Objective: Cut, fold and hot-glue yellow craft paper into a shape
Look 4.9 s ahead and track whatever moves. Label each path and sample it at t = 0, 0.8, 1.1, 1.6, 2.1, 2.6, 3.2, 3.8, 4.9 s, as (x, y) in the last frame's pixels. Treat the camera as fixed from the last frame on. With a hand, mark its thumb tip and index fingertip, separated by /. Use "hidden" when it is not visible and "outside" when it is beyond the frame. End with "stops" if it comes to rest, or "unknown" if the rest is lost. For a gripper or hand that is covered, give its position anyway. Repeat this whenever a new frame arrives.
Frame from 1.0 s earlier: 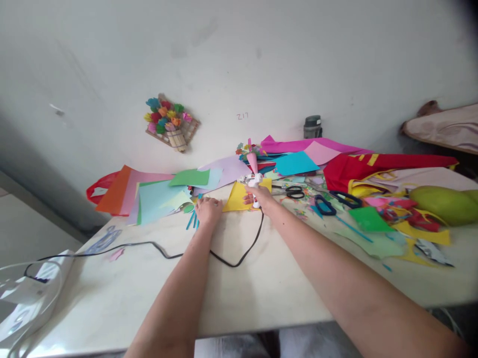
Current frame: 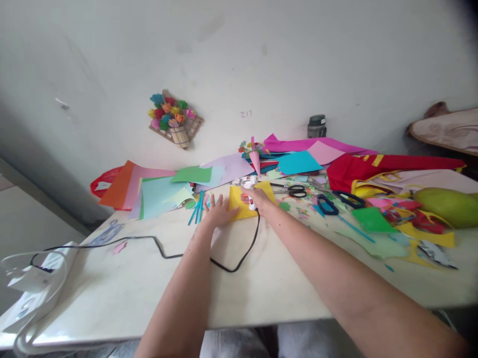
left hand: (237, 207)/(227, 198) (241, 206)/(231, 199) (234, 207)/(230, 199) (238, 205)/(233, 196) (244, 205)/(234, 194) (234, 204)/(227, 195) (240, 203)/(233, 198) (240, 198)/(233, 195) (237, 195)/(235, 189)

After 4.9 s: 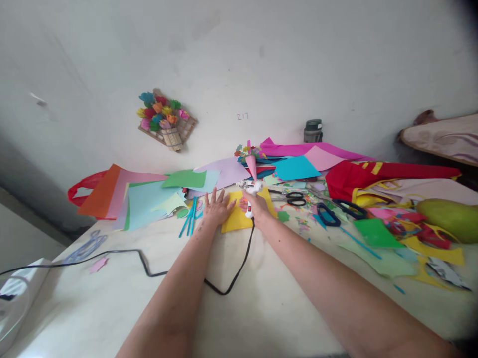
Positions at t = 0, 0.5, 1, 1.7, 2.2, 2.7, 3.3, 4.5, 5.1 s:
white hot glue gun: (251, 192) (251, 191) (251, 190) (255, 189) (251, 187) (221, 187) (212, 205) (203, 213) (203, 213)
left hand: (234, 203)/(230, 196) (236, 203)/(231, 195) (236, 199)/(230, 192) (223, 203)/(221, 208) (251, 215)/(245, 208) (229, 201)/(225, 205) (214, 211)/(210, 211) (205, 219)/(201, 214) (199, 213)/(193, 210)
right hand: (243, 192)/(243, 196) (243, 191)/(243, 196) (243, 191)/(243, 196) (249, 185)/(248, 192) (248, 182)/(243, 187) (229, 198)/(229, 194) (250, 228)/(242, 228) (247, 236)/(241, 237) (245, 235)/(241, 237)

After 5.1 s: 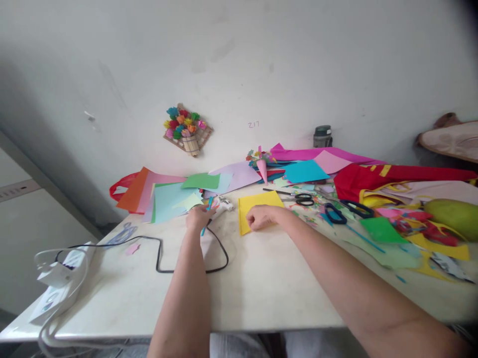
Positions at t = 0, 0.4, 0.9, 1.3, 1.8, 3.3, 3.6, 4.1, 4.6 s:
yellow craft paper: (257, 210) (256, 210) (261, 218) (261, 220) (261, 221) (260, 222) (259, 219) (263, 211) (264, 212)
left hand: (215, 209)/(210, 207) (226, 202)/(226, 205) (246, 218)/(243, 212) (248, 218)/(243, 211) (247, 217)/(242, 211) (250, 226)/(244, 220) (249, 223)/(246, 219) (253, 219)/(248, 212) (257, 226)/(249, 217)
right hand: (256, 228)/(252, 231) (255, 230)/(253, 230) (255, 233)/(259, 233) (248, 209)/(243, 207) (242, 209)/(240, 210) (243, 207)/(239, 207) (244, 206)/(242, 198) (247, 195)/(249, 194) (247, 196)/(249, 192)

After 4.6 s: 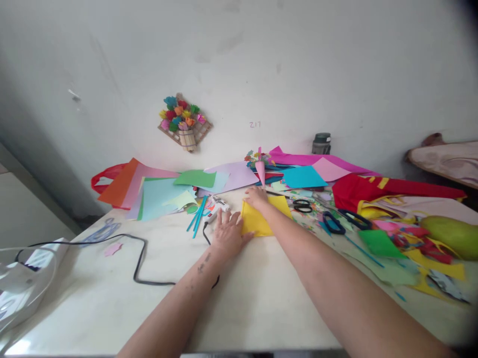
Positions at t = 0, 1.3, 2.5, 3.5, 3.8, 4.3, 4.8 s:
yellow craft paper: (261, 217) (263, 216) (266, 211) (266, 211) (266, 211) (265, 213) (266, 207)
black-handled scissors: (298, 205) (298, 205) hidden hidden hidden (285, 201) (283, 199)
left hand: (253, 232)/(245, 221) (251, 248)/(244, 236) (241, 216)/(240, 215) (242, 220)/(242, 218) (244, 214)/(241, 212) (245, 208)/(242, 208) (250, 212)/(246, 210)
right hand: (244, 198)/(246, 194) (241, 208)/(242, 200) (292, 200)/(291, 196) (296, 203)/(294, 199) (300, 197)/(297, 194) (284, 204)/(286, 197) (283, 206)/(286, 201)

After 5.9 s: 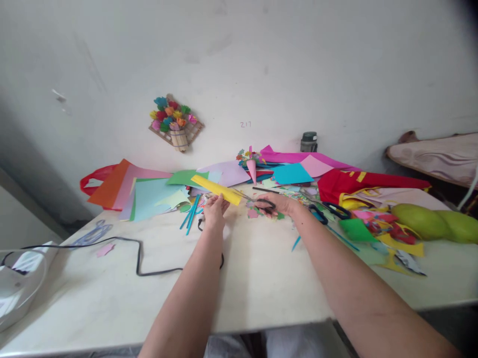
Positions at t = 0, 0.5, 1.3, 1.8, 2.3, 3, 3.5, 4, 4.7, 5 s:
right hand: (255, 204)/(258, 208) (262, 207)/(266, 212) (249, 210)/(253, 218) (247, 211)/(253, 218) stops

